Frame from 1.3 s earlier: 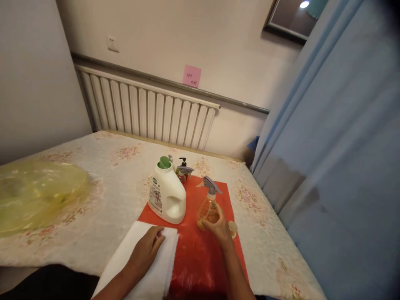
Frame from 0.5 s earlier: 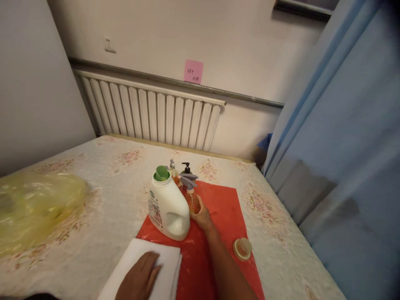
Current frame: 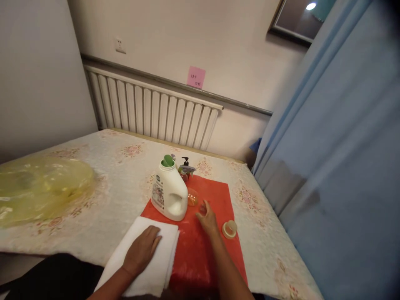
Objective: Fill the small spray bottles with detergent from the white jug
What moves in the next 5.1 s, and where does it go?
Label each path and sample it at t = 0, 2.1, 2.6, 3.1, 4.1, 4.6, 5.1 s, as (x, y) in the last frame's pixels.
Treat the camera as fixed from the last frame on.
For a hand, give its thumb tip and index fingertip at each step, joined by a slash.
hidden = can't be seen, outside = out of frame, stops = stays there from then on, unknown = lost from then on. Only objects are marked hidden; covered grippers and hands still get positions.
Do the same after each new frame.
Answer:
left hand: (160, 235)/(160, 232) (191, 219)/(191, 234) (190, 219)/(191, 234) (194, 235)/(191, 241) (159, 234)/(160, 240) stops

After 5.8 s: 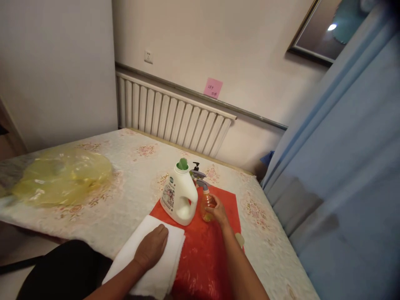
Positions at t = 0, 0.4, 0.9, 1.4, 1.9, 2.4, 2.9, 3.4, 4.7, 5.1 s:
ribbed yellow spray bottle: (208, 208) (214, 215) (202, 230) (196, 240) (197, 260) (194, 282) (192, 284) (187, 278) (173, 261) (170, 261)
grey trigger spray head with tube: (203, 185) (213, 188) (208, 200) (205, 204) (211, 221) (213, 221) (220, 219) (233, 214) (223, 213) (209, 219)
left hand: (166, 233)/(166, 239) (167, 233)/(167, 239) (195, 247)/(193, 220) (197, 259)/(193, 224) (197, 284)/(200, 239) outside/(206, 256) outside/(202, 264) outside/(194, 261) (169, 281)/(176, 242) (165, 278)/(174, 241)
right hand: (207, 207)/(209, 195) (213, 214)/(215, 200) (201, 237)/(207, 215) (202, 233)/(205, 217) (207, 234)/(208, 229) (214, 235)/(210, 232) (220, 234)/(218, 227) (230, 226)/(230, 216) (222, 222)/(223, 216) (208, 228)/(208, 224)

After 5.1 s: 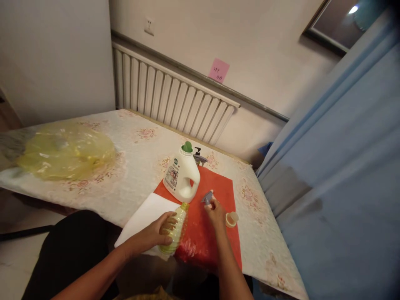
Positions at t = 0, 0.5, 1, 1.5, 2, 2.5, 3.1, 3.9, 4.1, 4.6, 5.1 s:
ribbed yellow spray bottle: (174, 229) (172, 225) (170, 212) (168, 199) (162, 196) (158, 202) (159, 208) (171, 183) (171, 186) (172, 188) (172, 189)
grey trigger spray head with tube: (208, 198) (202, 205) (198, 207) (198, 207) (198, 207) (198, 207) (198, 207) (198, 207) (198, 207) hidden hidden
white detergent jug with green spout: (182, 175) (182, 175) (182, 175) (182, 173) (182, 174) (174, 171) (190, 158) (214, 201) (208, 205) (200, 211) (199, 211)
left hand: (171, 241)/(177, 214) (168, 236)/(175, 210) (164, 224)/(179, 198) (158, 209)/(176, 192) (151, 202)/(172, 189) (148, 210)/(172, 197) (148, 213)/(171, 203) (170, 194)/(173, 178) (169, 196)/(173, 182) stops
right hand: (207, 206)/(207, 203) (202, 211)/(201, 208) (194, 188)/(198, 180) (187, 183)/(189, 182) (188, 182)/(191, 186) (181, 174)/(186, 177) (201, 162)/(206, 165) (225, 197)/(233, 202) (217, 202)/(224, 205) (207, 204)/(215, 193) (204, 203)/(211, 193)

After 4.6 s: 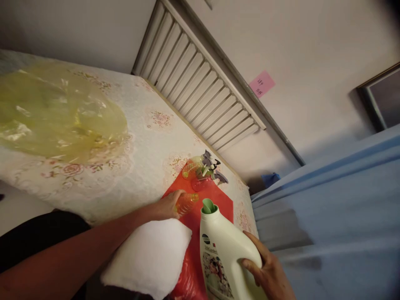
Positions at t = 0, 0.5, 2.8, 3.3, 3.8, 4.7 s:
right hand: (241, 255)/(241, 233) (238, 251)/(237, 232) (239, 246)/(237, 228) stops

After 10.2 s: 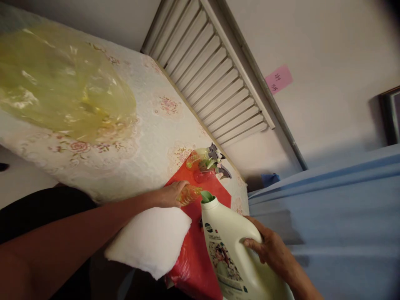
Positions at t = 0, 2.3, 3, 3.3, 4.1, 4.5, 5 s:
ribbed yellow spray bottle: (189, 194) (188, 195) (188, 194) (187, 194) (188, 185) (187, 189) (188, 205)
white detergent jug with green spout: (235, 249) (235, 249) (225, 250) (226, 244) (229, 202) (218, 190) (204, 185)
left hand: (182, 207)/(189, 187) (183, 207)/(190, 189) (181, 207)/(190, 186) (183, 205)/(191, 187) (187, 196)/(191, 176) (187, 200)/(192, 180) (183, 218)/(194, 192)
right hand: (241, 237)/(240, 220) (242, 237)/(239, 220) (235, 241)/(234, 223) (238, 239)/(238, 229) (242, 211)/(245, 203) (225, 201)/(229, 192) (212, 197)/(217, 189)

